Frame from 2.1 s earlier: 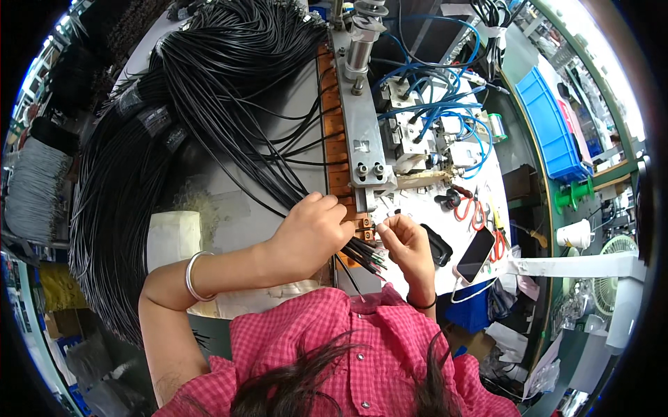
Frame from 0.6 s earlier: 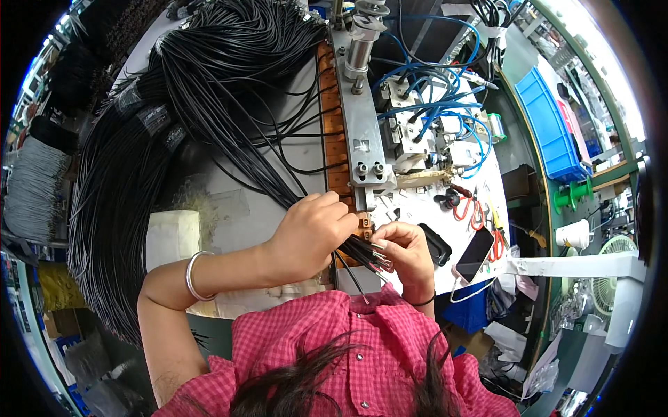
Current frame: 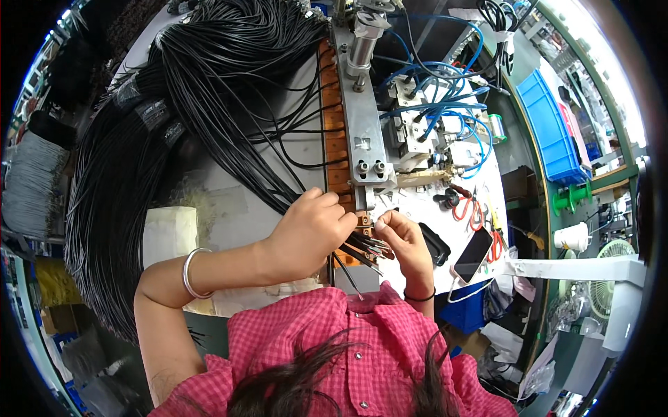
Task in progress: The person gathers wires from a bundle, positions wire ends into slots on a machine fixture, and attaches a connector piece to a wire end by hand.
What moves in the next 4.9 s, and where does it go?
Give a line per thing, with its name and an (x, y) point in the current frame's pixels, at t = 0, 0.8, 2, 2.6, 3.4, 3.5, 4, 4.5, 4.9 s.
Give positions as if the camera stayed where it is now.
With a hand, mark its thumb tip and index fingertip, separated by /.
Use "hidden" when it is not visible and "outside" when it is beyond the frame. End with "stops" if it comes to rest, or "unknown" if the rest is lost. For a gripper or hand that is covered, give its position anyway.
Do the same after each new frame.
right hand: (379, 223)/(376, 229) (382, 229)/(379, 223) (380, 232)/(378, 229) (379, 226)/(379, 227) (386, 228)/(384, 223) (385, 229)/(383, 225) (380, 236)/(381, 232) (380, 222)/(379, 230) (380, 221)/(380, 230)

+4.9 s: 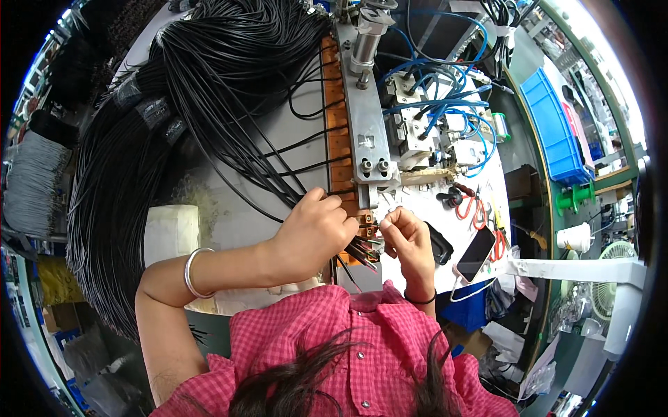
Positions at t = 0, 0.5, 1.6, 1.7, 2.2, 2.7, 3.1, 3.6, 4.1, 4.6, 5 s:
left hand: (331, 237)/(338, 234) (326, 232)/(332, 226) (336, 238)/(344, 230) (337, 241)/(346, 234) (331, 234)/(342, 229) (332, 235)/(343, 231) (334, 231)/(341, 227) (335, 233)/(347, 224) (335, 237)/(343, 233) stops

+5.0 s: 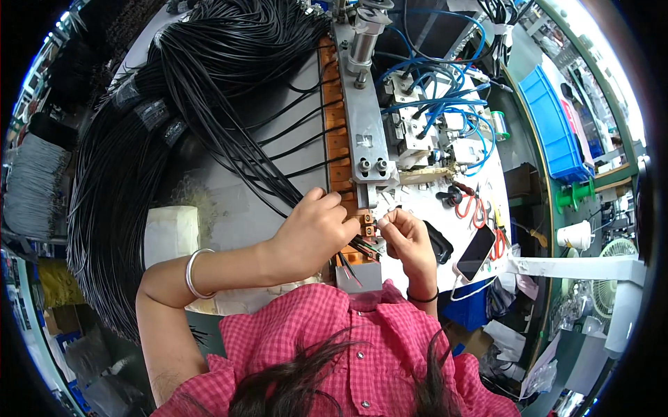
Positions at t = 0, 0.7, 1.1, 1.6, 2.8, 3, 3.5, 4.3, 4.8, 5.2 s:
left hand: (339, 234)/(339, 231) (333, 229)/(342, 225) (337, 236)/(345, 233) (331, 232)/(341, 228) (339, 238)/(340, 235) (344, 242)/(345, 238) (336, 239)/(345, 233) (330, 240)/(339, 236) (325, 239)/(333, 235) (334, 236)/(340, 231)
right hand: (381, 221)/(381, 228) (381, 232)/(378, 227) (383, 226)/(383, 227) (381, 220)/(381, 226) (383, 229)/(383, 227) (380, 227)/(380, 226) (379, 236)/(381, 236) (381, 222)/(382, 229) (380, 225)/(382, 229) (382, 229)/(381, 221)

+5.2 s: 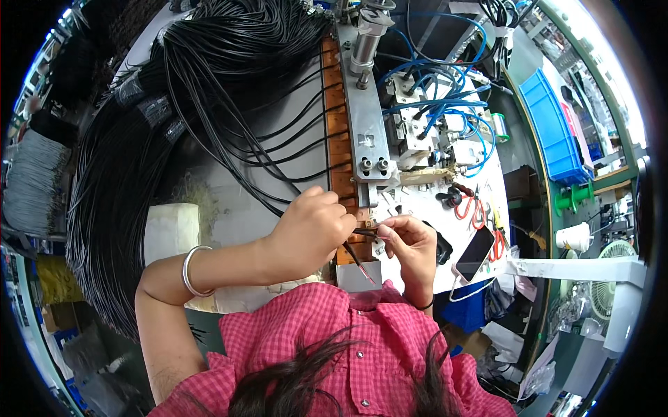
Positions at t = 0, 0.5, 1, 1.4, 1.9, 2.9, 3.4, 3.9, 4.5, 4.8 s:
bunch of black wires with stripped ends: (267, 188) (270, 185) (274, 189) (273, 189) (269, 193) (277, 181) (274, 184) (275, 183) (290, 176) (289, 174)

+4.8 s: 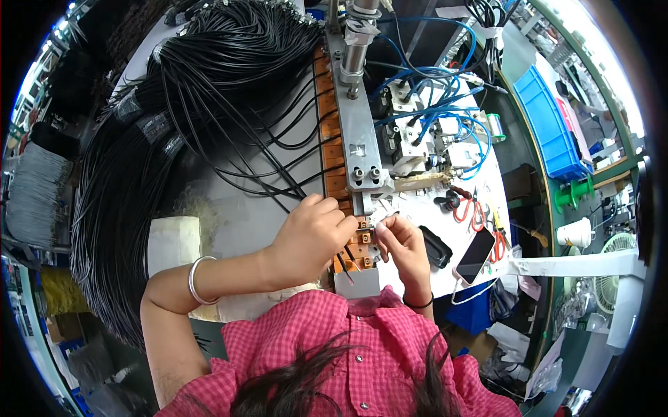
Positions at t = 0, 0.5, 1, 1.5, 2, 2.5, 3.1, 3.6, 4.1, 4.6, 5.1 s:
bunch of black wires with stripped ends: (285, 185) (269, 194) (271, 193) (273, 194) (272, 195) (265, 203) (268, 197) (267, 197) (268, 207) hidden hidden
large tied bundle of black cables: (213, 54) (213, 54) (213, 54) (213, 54) (213, 54) (213, 54) (213, 54) (213, 54) (213, 54) (222, 41) (183, 66)
left hand: (332, 241)/(342, 237) (335, 240)/(345, 233) (340, 238)/(339, 237) (339, 243)/(341, 241) (333, 243)/(333, 239) (347, 240)/(339, 237) (350, 239)/(341, 237) (350, 246)/(347, 243) (339, 242)/(341, 238) (223, 13)/(201, 29) (148, 71)/(146, 87)
right hand: (378, 227)/(379, 231) (378, 233)/(379, 228) (381, 241)/(378, 238) (379, 227)/(380, 232) (378, 230)/(379, 228) (377, 232)/(373, 227) (379, 234)/(377, 224) (379, 234)/(378, 233) (380, 227)/(380, 234) (400, 226)/(399, 228) (251, 173)/(260, 168)

